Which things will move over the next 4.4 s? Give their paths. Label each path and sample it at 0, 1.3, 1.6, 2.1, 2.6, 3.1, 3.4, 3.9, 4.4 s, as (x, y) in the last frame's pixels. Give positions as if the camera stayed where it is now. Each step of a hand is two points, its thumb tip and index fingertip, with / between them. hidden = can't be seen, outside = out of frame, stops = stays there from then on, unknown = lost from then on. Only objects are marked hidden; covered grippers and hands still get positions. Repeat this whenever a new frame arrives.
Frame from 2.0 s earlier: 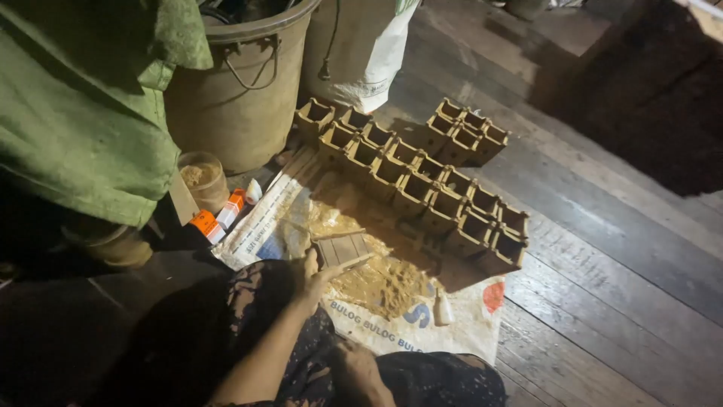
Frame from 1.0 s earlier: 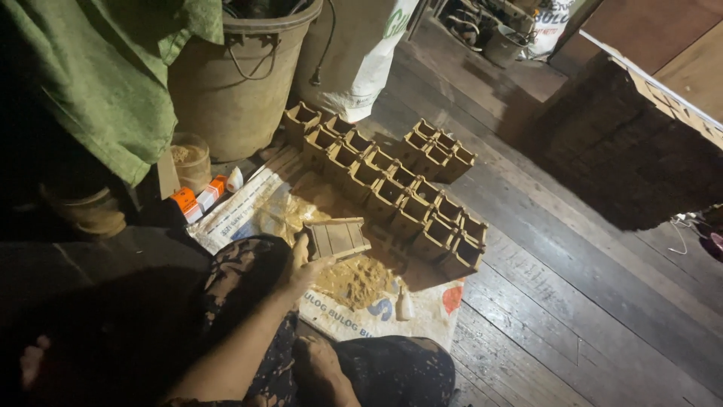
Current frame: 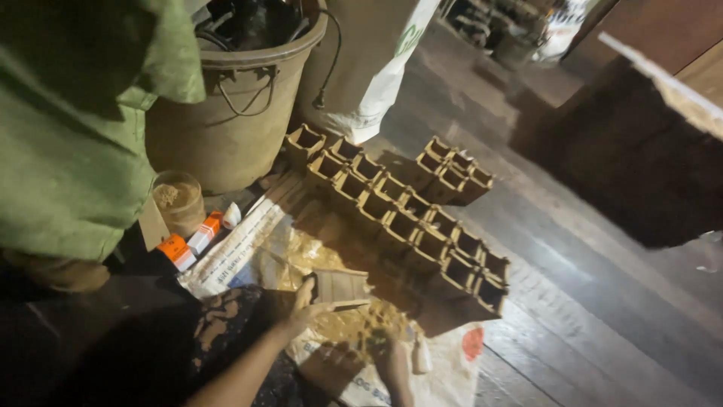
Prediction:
small grooved wooden box: (340, 288) (310, 230) (309, 227) (329, 253) (331, 277) (333, 281) (332, 273) (336, 278) (331, 267)
left hand: (332, 305)/(310, 278) (307, 246)/(300, 227) (307, 244)/(276, 229) (318, 266)/(322, 251) (314, 299)/(304, 266) (315, 306)/(307, 274) (318, 294)/(307, 269) (319, 298)/(313, 271) (323, 287)/(304, 255)
right hand: (375, 348)/(375, 332) (411, 291)/(420, 288) (353, 311)/(381, 298) (362, 290)/(363, 285) (354, 282)/(362, 273) (352, 282)/(357, 279) (349, 284)/(357, 277) (339, 280)/(354, 279) (364, 319)/(365, 312)

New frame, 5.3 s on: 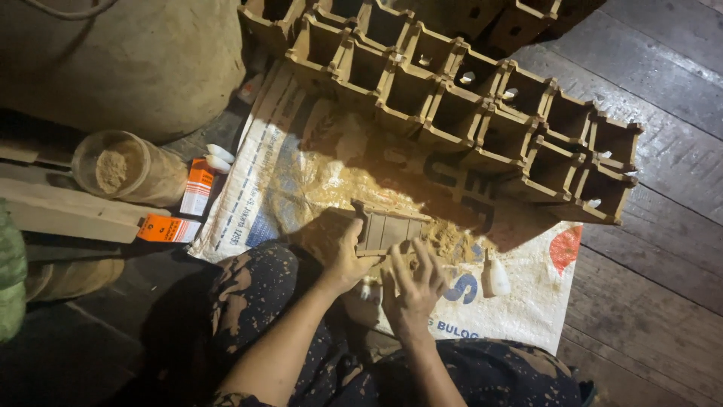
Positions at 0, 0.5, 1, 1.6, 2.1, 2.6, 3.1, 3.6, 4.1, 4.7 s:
small grooved wooden box: (390, 232) (387, 225) (398, 237) (401, 235) (400, 234) (409, 242) (412, 240) (408, 242) stops
left hand: (383, 258)/(358, 219) (381, 254)/(358, 215) (384, 265)/(385, 236) (382, 262)/(369, 226) (387, 263)/(367, 222) (385, 261)/(386, 233) (388, 259)/(382, 230) (374, 266)/(380, 229) (381, 270)/(377, 227) (370, 268)/(382, 231)
right hand: (383, 263)/(395, 245) (427, 282)/(424, 278) (394, 255)/(396, 252) (372, 274)/(373, 258) (431, 286)/(427, 282) (395, 259)/(400, 261) (368, 281)/(372, 259) (380, 284)/(373, 269) (390, 283)/(403, 251) (373, 279)/(384, 245)

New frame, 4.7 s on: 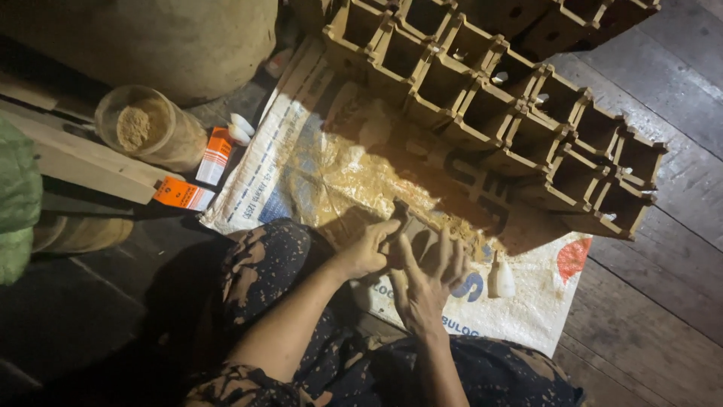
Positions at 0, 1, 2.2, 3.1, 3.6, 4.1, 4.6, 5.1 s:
left hand: (384, 256)/(400, 221) (392, 248)/(385, 205) (386, 256)/(389, 221) (385, 261)/(392, 218) (383, 263)/(391, 220) (381, 261)/(392, 227) (385, 259)/(392, 219) (384, 256)/(387, 227)
right hand: (391, 267)/(405, 235) (390, 273)/(397, 249) (440, 271)/(444, 269) (441, 267)/(455, 260) (430, 270)/(455, 257) (433, 270)/(460, 254) (447, 274)/(461, 255) (448, 269)/(448, 271)

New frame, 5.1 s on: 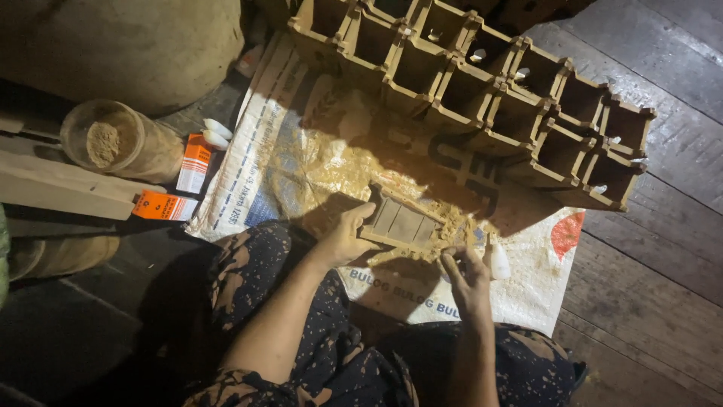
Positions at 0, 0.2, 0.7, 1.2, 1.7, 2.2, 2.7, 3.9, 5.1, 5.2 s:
small grooved wooden box: (401, 223) (406, 229) (396, 213) (402, 223) (403, 227) (401, 223) (398, 214) (406, 219) (399, 209) (398, 207)
small white glue bottle: (498, 260) (498, 260) (498, 260) (498, 260) (498, 260) (498, 260) (498, 260) (498, 260) (446, 251) (434, 249)
left hand: (373, 248)/(372, 219) (375, 255)/(378, 219) (377, 238)/(372, 214) (376, 249)/(378, 219) (377, 253)/(381, 220) (379, 252)/(381, 210) (380, 246)/(371, 203) (375, 244)/(381, 226) (384, 230)/(374, 197) (376, 232)/(381, 197)
right hand: (438, 255)/(438, 257) (416, 258)/(435, 253) (436, 263)/(430, 250) (426, 260)/(430, 258) (425, 259)/(439, 245) (437, 246)/(441, 243) (402, 257)/(404, 244) (376, 260)/(374, 234) (439, 256)/(453, 248) (428, 255)/(441, 246)

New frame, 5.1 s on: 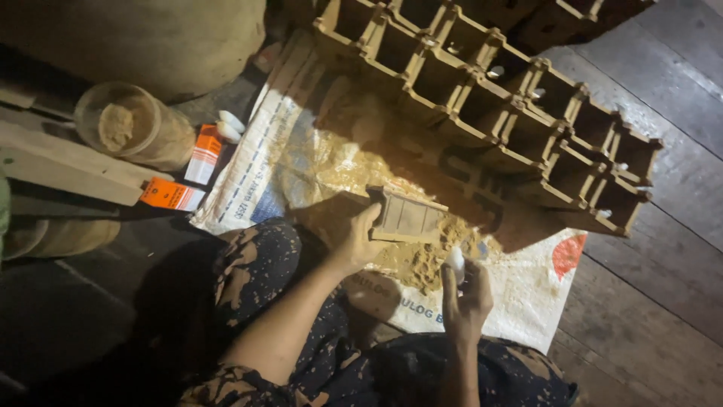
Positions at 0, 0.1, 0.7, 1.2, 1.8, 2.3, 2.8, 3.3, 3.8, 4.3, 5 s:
small white glue bottle: (455, 263) (444, 261) (399, 264) (394, 264) (392, 266) (393, 265) (400, 265) (397, 267) (405, 267) (412, 268) (423, 267)
left hand: (392, 237)/(385, 203) (383, 238)/(391, 204) (378, 244)/(380, 205) (376, 247)/(382, 206) (368, 242)/(383, 206) (378, 241)/(382, 206) (389, 245)/(381, 204) (377, 247)/(383, 205) (386, 248)/(381, 205) (383, 245)/(381, 205) (396, 247)/(379, 203)
right hand: (447, 268)/(461, 261) (437, 266)/(450, 258) (395, 263)/(404, 257) (394, 263)/(399, 257) (391, 264)/(396, 258) (393, 266)/(398, 259) (398, 264)/(403, 259) (396, 266)/(402, 259) (403, 266)/(411, 260) (413, 266)/(415, 262) (420, 264)/(426, 261)

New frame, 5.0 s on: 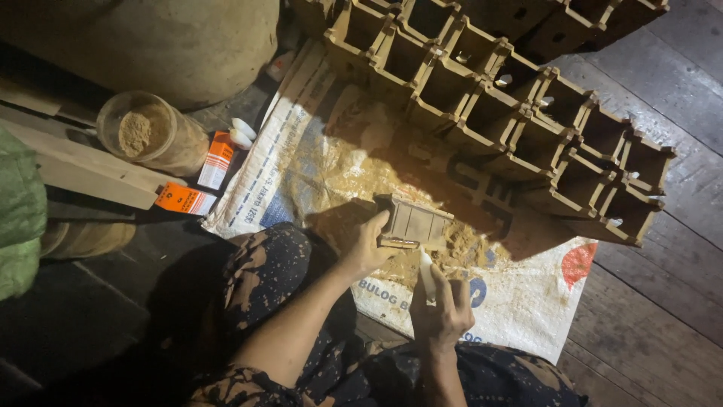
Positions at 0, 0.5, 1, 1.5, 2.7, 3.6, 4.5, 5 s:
small grooved wooden box: (415, 224) (414, 224) (413, 223) (412, 223) (383, 210) (395, 242) (368, 196) (388, 218)
small white glue bottle: (427, 274) (434, 273) (443, 274) (451, 274) (512, 287) stops
left hand: (401, 253)/(385, 209) (401, 252)/(386, 210) (400, 250)/(384, 209) (400, 251)/(382, 209) (373, 217)/(355, 233) (375, 225)/(389, 226) (351, 200)/(344, 209) (391, 210)/(384, 217)
right hand: (424, 270)/(430, 267) (430, 268)/(437, 269) (439, 268)/(444, 269) (449, 270)/(454, 270) (509, 283)/(522, 286) (418, 263)/(433, 244) (373, 241)/(393, 212) (439, 251)/(463, 232)

